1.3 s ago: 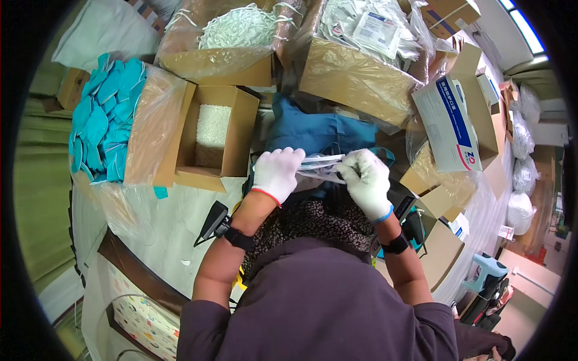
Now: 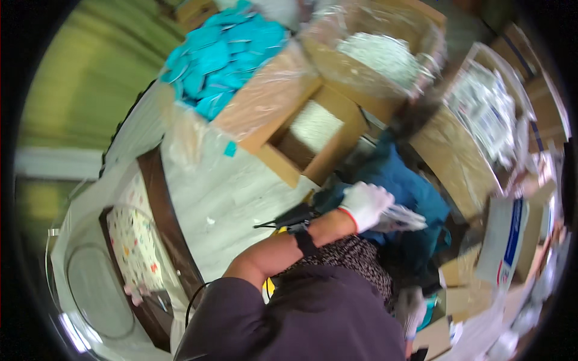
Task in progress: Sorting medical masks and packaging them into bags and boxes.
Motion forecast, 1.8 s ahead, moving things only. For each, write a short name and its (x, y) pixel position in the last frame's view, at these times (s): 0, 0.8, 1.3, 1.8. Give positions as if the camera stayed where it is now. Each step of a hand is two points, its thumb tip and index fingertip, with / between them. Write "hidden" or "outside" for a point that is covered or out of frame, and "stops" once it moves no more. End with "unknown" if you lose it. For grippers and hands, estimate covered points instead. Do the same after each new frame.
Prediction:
stack of white mask packaging bags: (397, 218) (400, 215) (384, 222) (341, 232)
left hand: (377, 208)/(381, 203) (381, 209)/(381, 202) (362, 216)/(372, 207) (324, 237)/(333, 222)
right hand: (403, 293)/(406, 293) outside (350, 359)/outside (387, 343)/(402, 327)

